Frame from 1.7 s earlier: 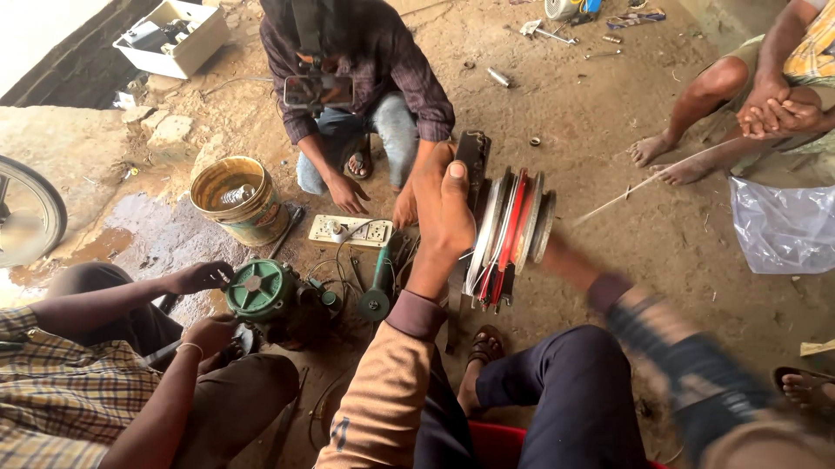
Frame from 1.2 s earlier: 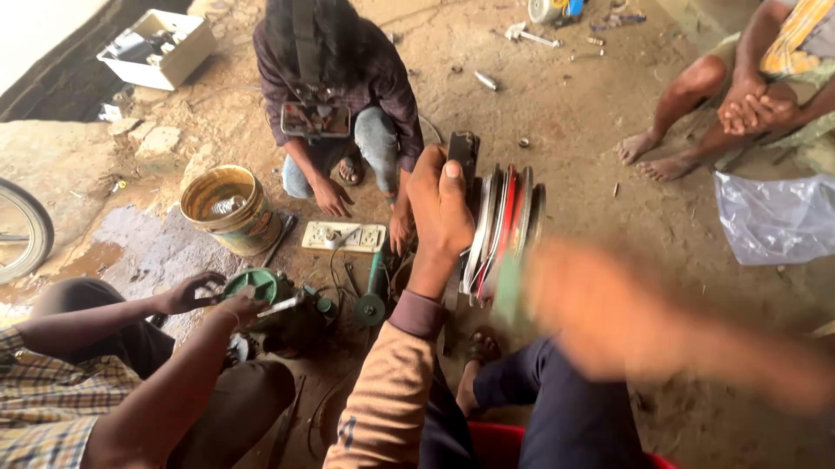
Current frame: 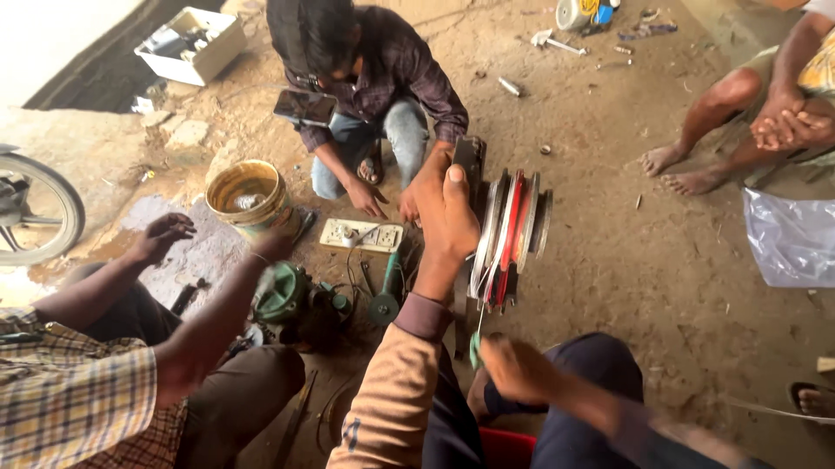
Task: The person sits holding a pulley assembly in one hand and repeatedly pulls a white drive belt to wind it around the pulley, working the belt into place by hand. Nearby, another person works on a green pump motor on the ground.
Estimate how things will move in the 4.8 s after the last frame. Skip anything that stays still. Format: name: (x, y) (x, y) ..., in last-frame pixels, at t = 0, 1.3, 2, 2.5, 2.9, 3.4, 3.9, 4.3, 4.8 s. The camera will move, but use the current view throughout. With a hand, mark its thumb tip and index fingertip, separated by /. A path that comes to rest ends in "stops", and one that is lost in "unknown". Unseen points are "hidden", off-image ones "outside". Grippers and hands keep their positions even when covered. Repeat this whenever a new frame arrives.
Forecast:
stepped pulley assembly with black bracket: (504, 234) (511, 235) (504, 250) (499, 232) (519, 244) (530, 236) (528, 236) (538, 241) (534, 236)
white belt cord: (485, 261) (493, 257) (477, 257) (477, 263) (498, 255) (507, 254) (504, 253) (520, 260) (510, 261)
small green cloth: (475, 349) (491, 321) (470, 371) (447, 421) (548, 167) (500, 368) (493, 323) (577, 154) (498, 383)
left hand: (453, 167)/(467, 160) (465, 165)/(475, 171) (451, 183)/(468, 182) (444, 163)/(458, 168) (477, 174)/(484, 176) (488, 165)/(490, 171) (490, 167)/(493, 171) (497, 175)/(502, 177) (498, 163)/(499, 170)
right hand: (498, 354)/(496, 349) (505, 316)/(499, 311) (477, 327)/(472, 325) (464, 408)/(467, 410) (563, 162)/(560, 167) (523, 357)/(526, 354) (509, 321)/(505, 318) (605, 185)/(601, 182) (525, 377)/(527, 376)

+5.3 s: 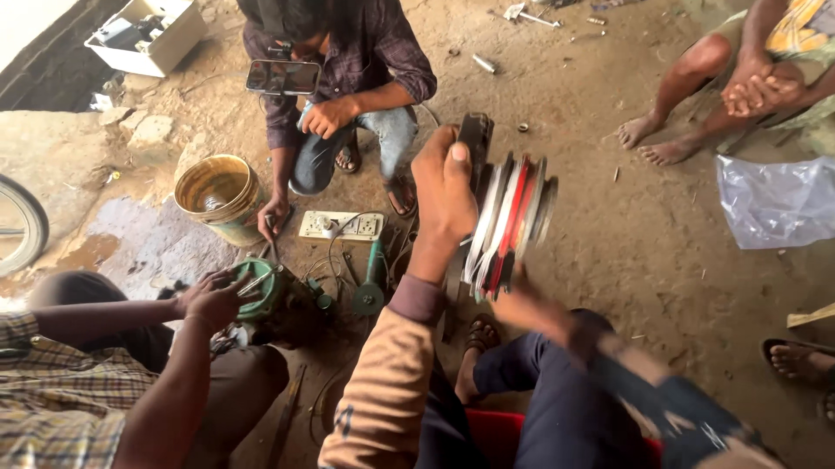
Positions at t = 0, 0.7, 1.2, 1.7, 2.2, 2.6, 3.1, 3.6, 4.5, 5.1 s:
small green cloth: (478, 330) (473, 303) (480, 296) (493, 284) (460, 332) (501, 154) (482, 353) (457, 344) (521, 235) (492, 337)
left hand: (458, 146)/(468, 147) (457, 145)/(467, 152) (444, 152)/(451, 165) (446, 149)/(458, 157) (440, 146)/(454, 147) (438, 148)/(454, 156) (449, 151)/(462, 154) (443, 146)/(454, 153) (457, 147)/(463, 154) (465, 149)/(476, 154)
right hand: (501, 291)/(495, 288) (497, 299)/(492, 294) (527, 156)/(525, 155) (544, 275)/(534, 272) (483, 335)/(481, 335) (515, 170)/(509, 172) (515, 331)/(514, 330) (481, 349)/(479, 342) (549, 249)/(539, 223) (524, 322)/(531, 325)

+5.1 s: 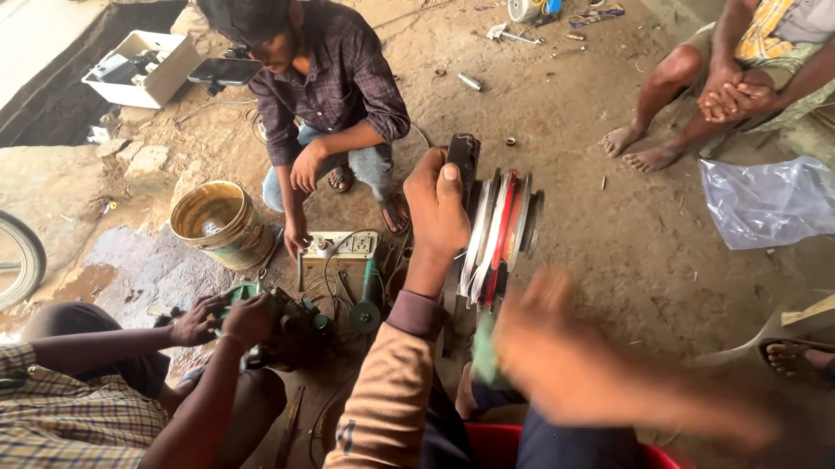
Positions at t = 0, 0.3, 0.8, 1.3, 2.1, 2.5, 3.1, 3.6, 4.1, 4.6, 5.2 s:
stepped pulley assembly with black bracket: (493, 234) (494, 241) (498, 243) (499, 238) (488, 240) (478, 232) (482, 232) (463, 229) (461, 228) (475, 218) (482, 230)
white belt cord: (478, 248) (478, 250) (486, 251) (484, 254) (476, 244) (467, 249) (469, 247) (440, 252) (431, 250) (466, 252) (464, 248)
small green cloth: (487, 349) (501, 282) (524, 170) (476, 358) (519, 139) (456, 357) (464, 325) (469, 304) (471, 301) (466, 366) hidden
left hand: (447, 166)/(460, 170) (449, 168)/(463, 167) (461, 169)/(472, 173) (461, 167)/(471, 166) (442, 165)/(454, 168) (430, 164)/(440, 171) (445, 166)/(449, 160) (461, 182)/(441, 161) (454, 186)/(434, 171) (475, 170)/(447, 166) (468, 179)/(456, 173)
right hand: (518, 333)/(524, 336) (501, 235)/(497, 234) (547, 200)/(543, 192) (518, 342)/(517, 341) (544, 184)/(537, 184) (480, 366)/(473, 366) (491, 250)/(482, 241) (473, 293)/(477, 301) (467, 297)/(466, 290) (481, 363)/(482, 358) (475, 269)/(475, 251)

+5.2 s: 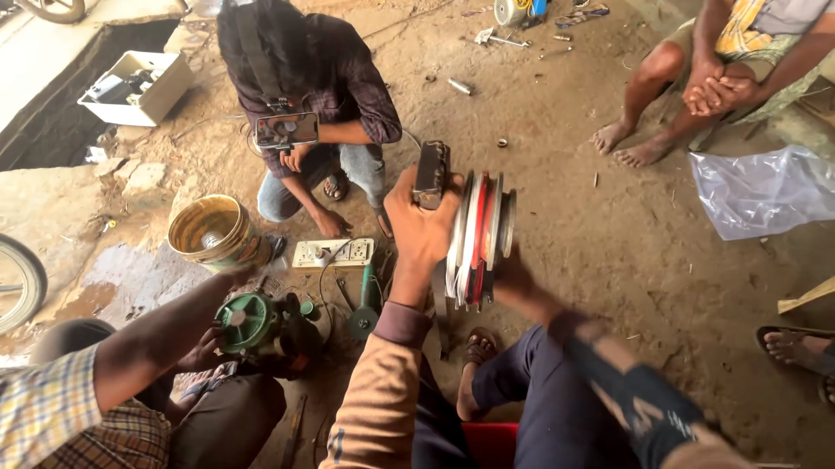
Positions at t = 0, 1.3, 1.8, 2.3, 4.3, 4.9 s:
small green cloth: hidden (481, 201) (463, 325) hidden (466, 328) (470, 366)
left hand: (456, 182)/(445, 177) (462, 170)/(448, 174) (459, 165)/(445, 172) (473, 184)/(453, 187) (462, 175)/(453, 170) (464, 174)/(451, 174)
right hand: (471, 271)/(470, 253) (518, 249)/(520, 238) (482, 338)/(481, 333) (498, 205)/(499, 195) (508, 301)/(507, 299) (489, 363)/(480, 353)

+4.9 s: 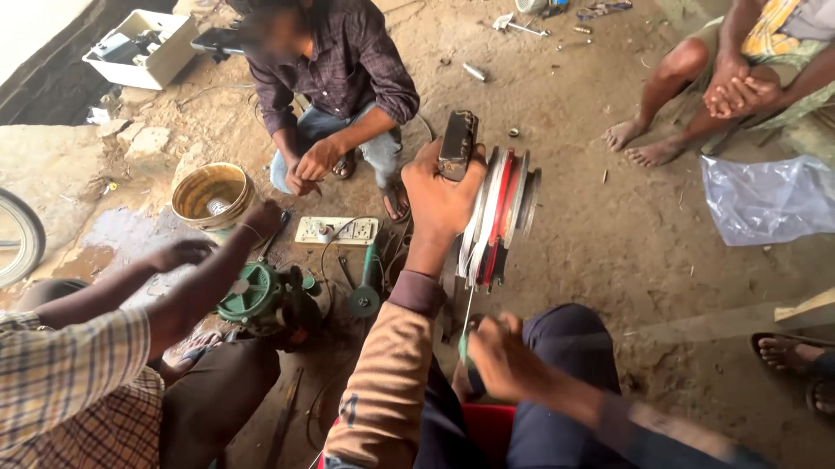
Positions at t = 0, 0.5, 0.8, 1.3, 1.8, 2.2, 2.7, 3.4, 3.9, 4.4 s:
stepped pulley assembly with black bracket: (493, 208) (506, 215) (501, 211) (506, 218) (496, 216) (491, 215) (496, 221) (496, 221) (548, 235) (580, 279)
white belt cord: (478, 234) (491, 234) (484, 238) (491, 237) (483, 235) (476, 234) (481, 234) (488, 241) (526, 259) (528, 304)
small green cloth: (467, 352) (466, 342) (466, 336) (491, 265) (535, 139) hidden hidden (520, 212) (578, 197) hidden
left hand: (481, 155)/(467, 155) (497, 165)/(487, 156) (490, 154)/(478, 147) (497, 162)/(482, 159) (488, 159)/(474, 154) (478, 160)/(468, 150) (488, 171)/(483, 161) (494, 167)/(484, 160) (547, 191)/(532, 181) (607, 274)/(579, 222)
right hand: (486, 350)/(478, 340) (520, 202)/(497, 187) (484, 341)/(474, 330) (506, 237)/(500, 227) (557, 182)/(554, 177) (490, 297)/(483, 285) (524, 183)/(517, 163) (539, 220)/(538, 220) (607, 195)/(597, 187) (580, 258)/(588, 228)

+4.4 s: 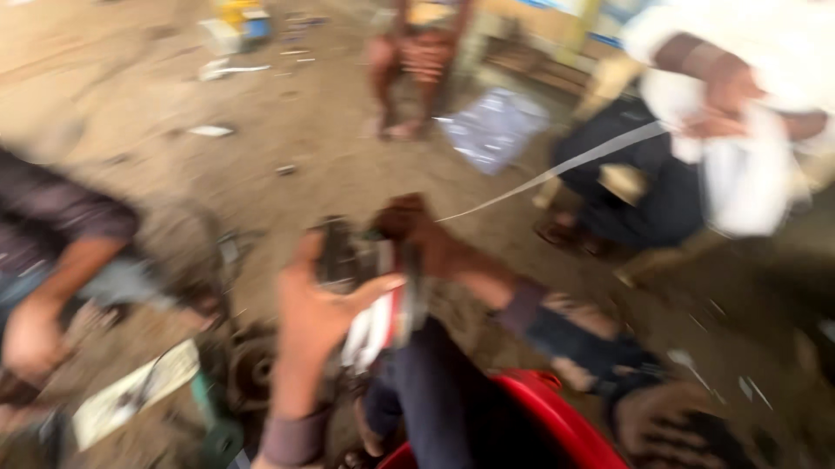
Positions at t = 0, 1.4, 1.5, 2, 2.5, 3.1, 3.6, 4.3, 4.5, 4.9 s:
stepped pulley assembly with black bracket: (378, 293) (355, 273) (351, 273) (346, 277) (348, 277) (353, 272) (354, 272) (330, 298) (289, 310) (254, 323)
white belt cord: (368, 328) (342, 300) (341, 302) (335, 301) (339, 299) (344, 301) (347, 295) (319, 321) (270, 335) (233, 340)
left hand: (394, 275)/(349, 245) (359, 245)/(340, 224) (357, 245)/(338, 225) (348, 250)/(329, 228) (353, 248)/(333, 228) (355, 244)/(336, 222) (354, 241)/(336, 218) (326, 277)/(310, 248) (269, 303)/(263, 274) (225, 312)/(217, 272)
right hand: (383, 262)/(375, 233) (359, 236)/(362, 217) (360, 232)/(365, 215) (366, 240)/(369, 217) (368, 238)/(371, 218) (368, 235)/(370, 211) (364, 234)/(370, 214) (349, 261)/(348, 245) (309, 282)/(309, 261) (299, 294)/(293, 270)

